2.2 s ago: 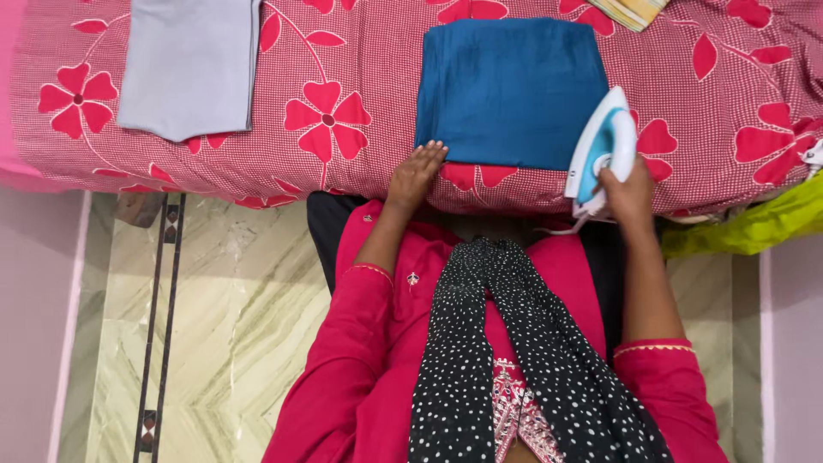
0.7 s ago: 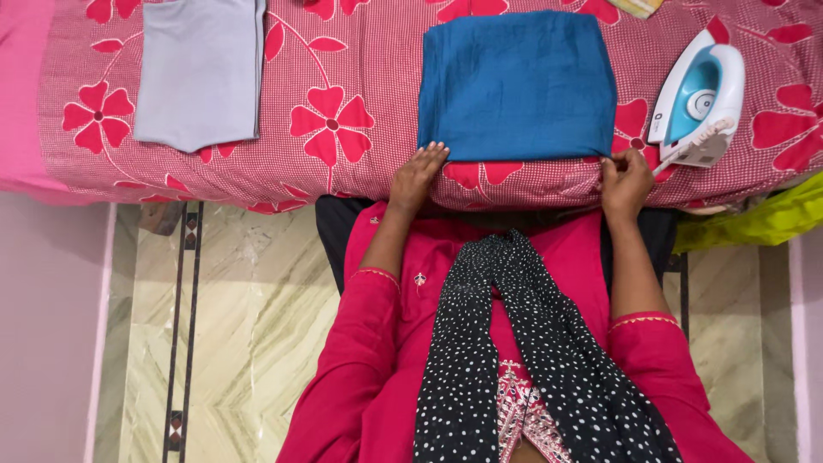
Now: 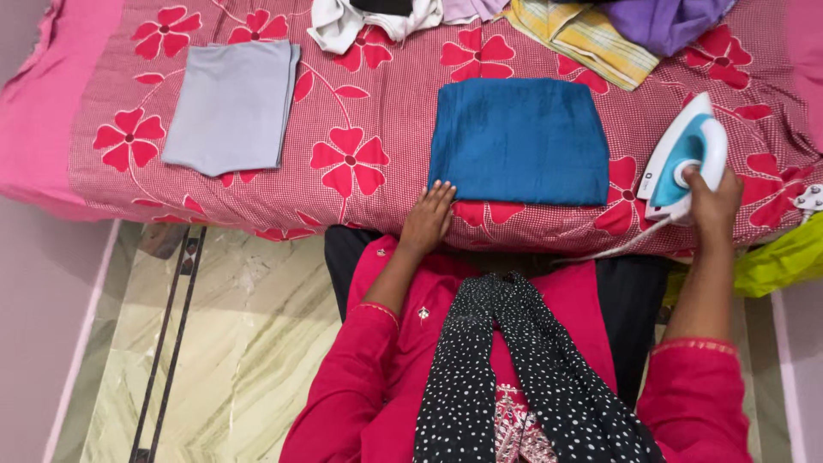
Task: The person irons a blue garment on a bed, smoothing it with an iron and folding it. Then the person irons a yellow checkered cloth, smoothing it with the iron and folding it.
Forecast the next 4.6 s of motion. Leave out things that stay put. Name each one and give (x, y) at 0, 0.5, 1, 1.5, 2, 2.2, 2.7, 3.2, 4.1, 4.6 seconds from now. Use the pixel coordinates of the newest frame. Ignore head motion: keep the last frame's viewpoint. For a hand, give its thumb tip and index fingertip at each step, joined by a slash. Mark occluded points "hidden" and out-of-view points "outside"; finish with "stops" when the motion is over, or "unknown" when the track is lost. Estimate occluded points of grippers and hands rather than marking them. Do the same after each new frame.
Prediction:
white and teal iron: (685, 157) (641, 168) (488, 158) (495, 151) (538, 155) (553, 156) (634, 170) (516, 174) (579, 177) (546, 139)
left hand: (450, 210)/(452, 186) (455, 153)/(453, 131) (459, 158)/(458, 131) (469, 167)/(471, 140) (473, 169)/(471, 141) (474, 168)/(472, 140) (474, 167)/(471, 138) (464, 162)/(463, 135) (467, 160)/(461, 132) (483, 160)/(476, 128)
right hand: (686, 175)/(697, 170) (638, 207)/(633, 184) (485, 144)/(484, 149) (491, 146)/(489, 151) (542, 150)/(541, 153) (559, 151)/(556, 154) (649, 162)/(646, 165) (514, 173)/(527, 166) (590, 177)/(598, 180) (547, 145)/(557, 146)

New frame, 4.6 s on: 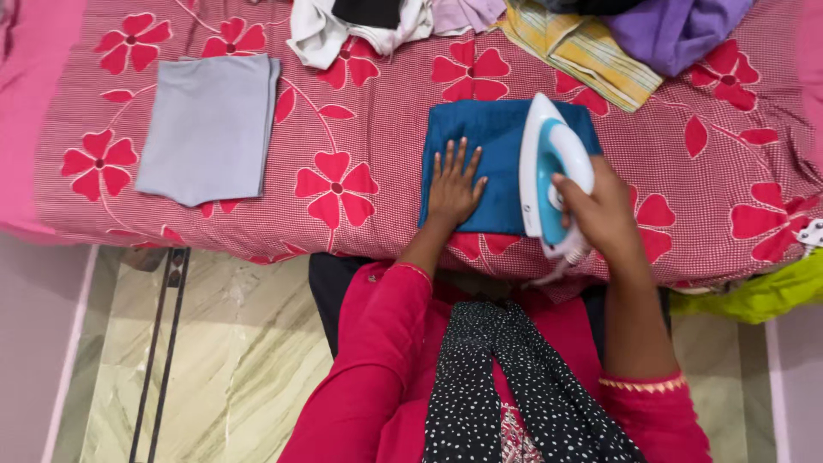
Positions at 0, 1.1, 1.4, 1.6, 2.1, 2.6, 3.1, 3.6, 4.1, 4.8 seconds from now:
white and teal iron: (556, 176) (557, 148) (614, 165) (641, 191) (664, 243) (514, 228) (589, 228) (680, 251) (660, 230) (502, 180)
left hand: (485, 179)/(477, 145) (489, 155)/(486, 120) (490, 154)/(487, 120) (489, 156)/(486, 120) (470, 218)/(461, 184) (466, 224)/(457, 190) (468, 224)/(458, 191) (467, 225)/(458, 192) (464, 229)/(453, 195) (460, 235)/(442, 197)
right hand: (557, 180)/(567, 179) (558, 138)/(581, 133) (623, 148)/(641, 149) (655, 179)/(657, 186) (674, 235)/(674, 235) (512, 223)/(527, 218) (601, 215)/(608, 219) (725, 244)/(713, 253) (696, 228)/(688, 219) (556, 155)/(581, 135)

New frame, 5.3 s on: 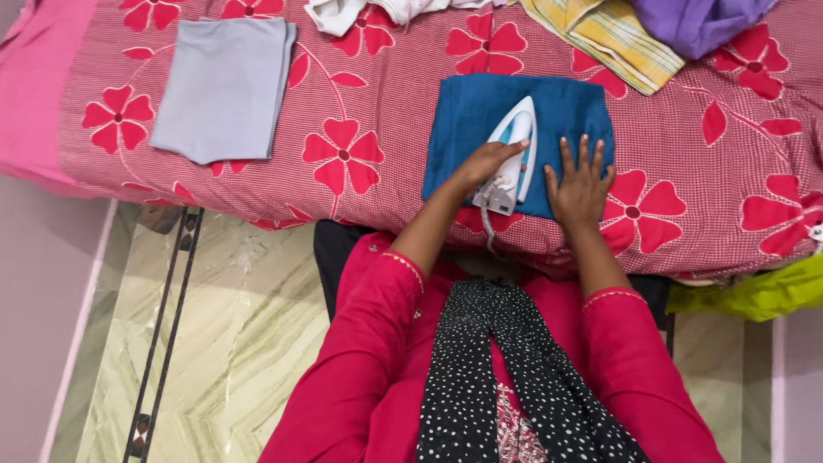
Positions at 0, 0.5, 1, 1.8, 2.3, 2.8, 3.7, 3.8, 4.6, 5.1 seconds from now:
white and teal iron: (509, 154) (495, 153) (463, 157) (403, 165) (466, 122) (492, 132) (381, 145) (374, 162) (495, 172) (496, 154)
left hand: (527, 144)/(525, 161) (506, 143)/(504, 157) (470, 145)/(468, 159) (399, 150)/(404, 162) (473, 112)/(473, 125) (508, 117)/(496, 126) (389, 151)/(395, 155) (391, 164)/(401, 170) (453, 174)/(453, 159) (450, 166)/(442, 138)
right hand: (547, 168)/(565, 139) (543, 169)/(561, 140) (542, 172)/(561, 142) (545, 170)/(564, 143) (543, 144)/(551, 113) (541, 144)/(550, 113) (500, 161)/(511, 129) (439, 202)/(446, 172) (499, 208)/(506, 194) (506, 158)/(507, 155)

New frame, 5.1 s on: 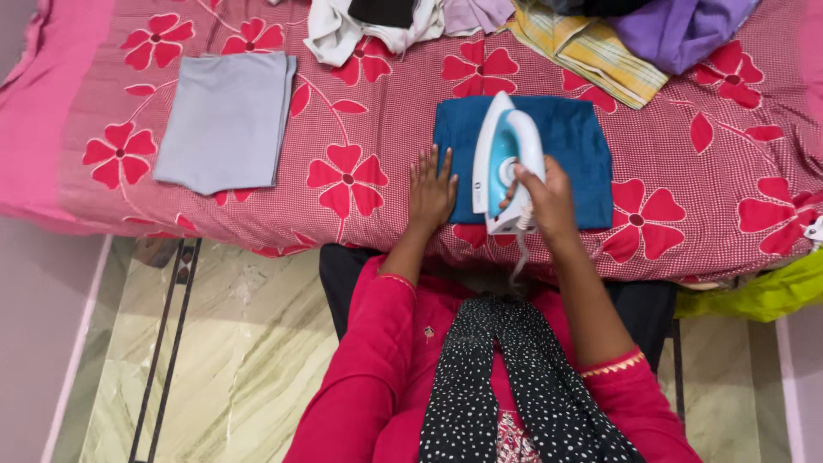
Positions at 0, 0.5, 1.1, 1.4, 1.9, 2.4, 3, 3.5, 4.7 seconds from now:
white and teal iron: (507, 162) (522, 165) (634, 152) (498, 146) (595, 152) (607, 181) (612, 200) (665, 199) (660, 209)
folded blue garment: (534, 159) (534, 159) (534, 159) (534, 159) (534, 159) (534, 159) (534, 159) (520, 156) (484, 162)
left hand: (456, 175)/(447, 148) (453, 176)/(444, 147) (455, 175)/(446, 147) (453, 176)/(444, 147) (454, 176)/(444, 147) (453, 174)/(443, 146) (452, 175)/(442, 146) (454, 190)/(423, 192) (410, 177)/(414, 173)
right hand: (517, 165)/(518, 162) (529, 162)/(532, 167) (628, 147)/(641, 152) (498, 136)/(504, 143) (610, 136)/(611, 146) (615, 186)/(618, 183) (622, 196)/(630, 197) (739, 194)/(707, 193) (599, 178)/(598, 171)

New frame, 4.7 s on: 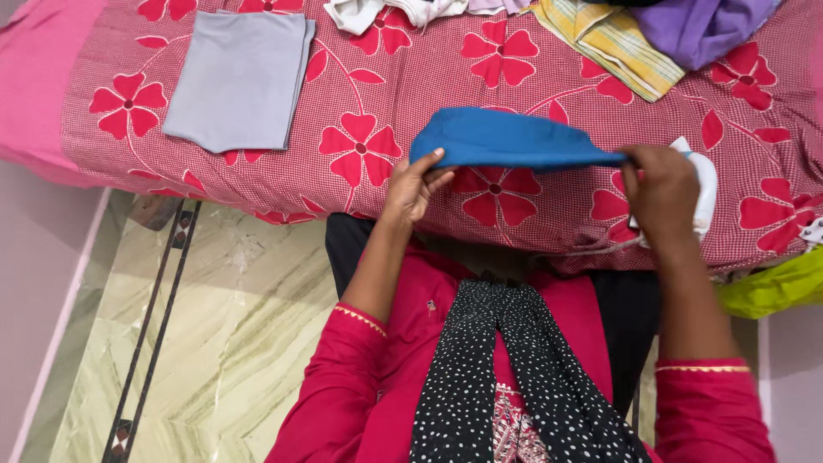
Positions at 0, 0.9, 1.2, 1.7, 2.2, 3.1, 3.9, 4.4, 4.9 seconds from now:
folded blue garment: (514, 139) (162, 29) (238, 85) (236, 100) stops
yellow checkered cloth: (608, 46) (608, 46) (608, 46) (608, 46) (609, 68) (586, 93) (535, 159) (506, 205) (516, 200)
bunch of purple, yellow and black clothes: (701, 28) (701, 28) (701, 28) (701, 28) (701, 28) (701, 28) (701, 28) (632, 59) outside
left hand: (438, 152)/(440, 149) (152, 99)/(143, 88) (285, 156)/(277, 157) (278, 159)/(280, 163) (460, 196)/(455, 178) (460, 208)/(457, 188) (531, 221)/(530, 220) (441, 276)/(443, 269) (426, 259)/(420, 245)
right hand: (623, 164)/(623, 157) outside (392, 133)/(393, 112) (451, 181)/(456, 162) (615, 111)/(643, 88) (603, 147)/(603, 146) (606, 160)/(575, 166) (646, 35)/(617, 45) outside

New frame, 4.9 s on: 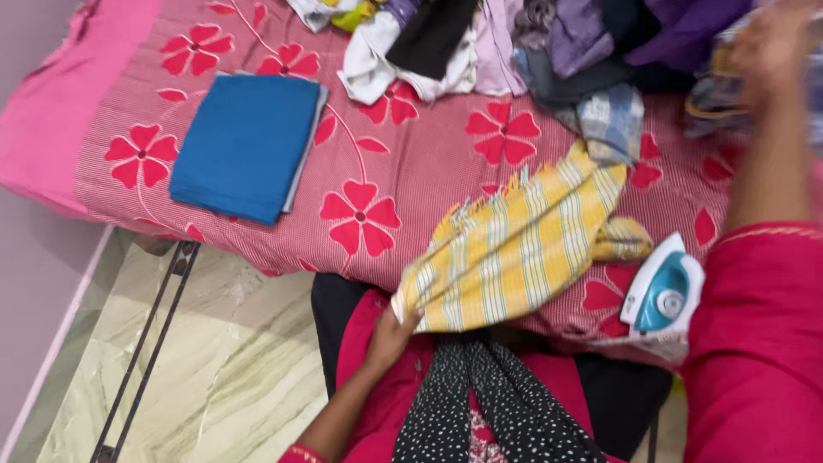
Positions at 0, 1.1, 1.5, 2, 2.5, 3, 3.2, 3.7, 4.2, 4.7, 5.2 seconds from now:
yellow checkered cloth: (521, 244) (463, 158) (455, 171) (457, 216) (461, 261) (464, 219) (504, 200) (531, 120) (501, 205) (544, 186) (538, 228)
blue plaid garment: (610, 122) outside (690, 71) (777, 64) (741, 178) stops
left hand: (420, 310)/(416, 293) (392, 272)/(397, 271) (406, 277)/(408, 271) (395, 288)/(397, 275) (405, 249)/(413, 232) (264, 164)/(270, 152) (281, 102)/(290, 99) (323, 94)/(325, 90) (340, 201)/(332, 189) (252, 114)/(260, 100) (262, 88)/(268, 82)
right hand: (731, 43)/(765, 21) outside (644, 79)/(689, 47) (697, 119)/(745, 89) (515, 315)/(517, 264) (691, 215)/(703, 197) unknown

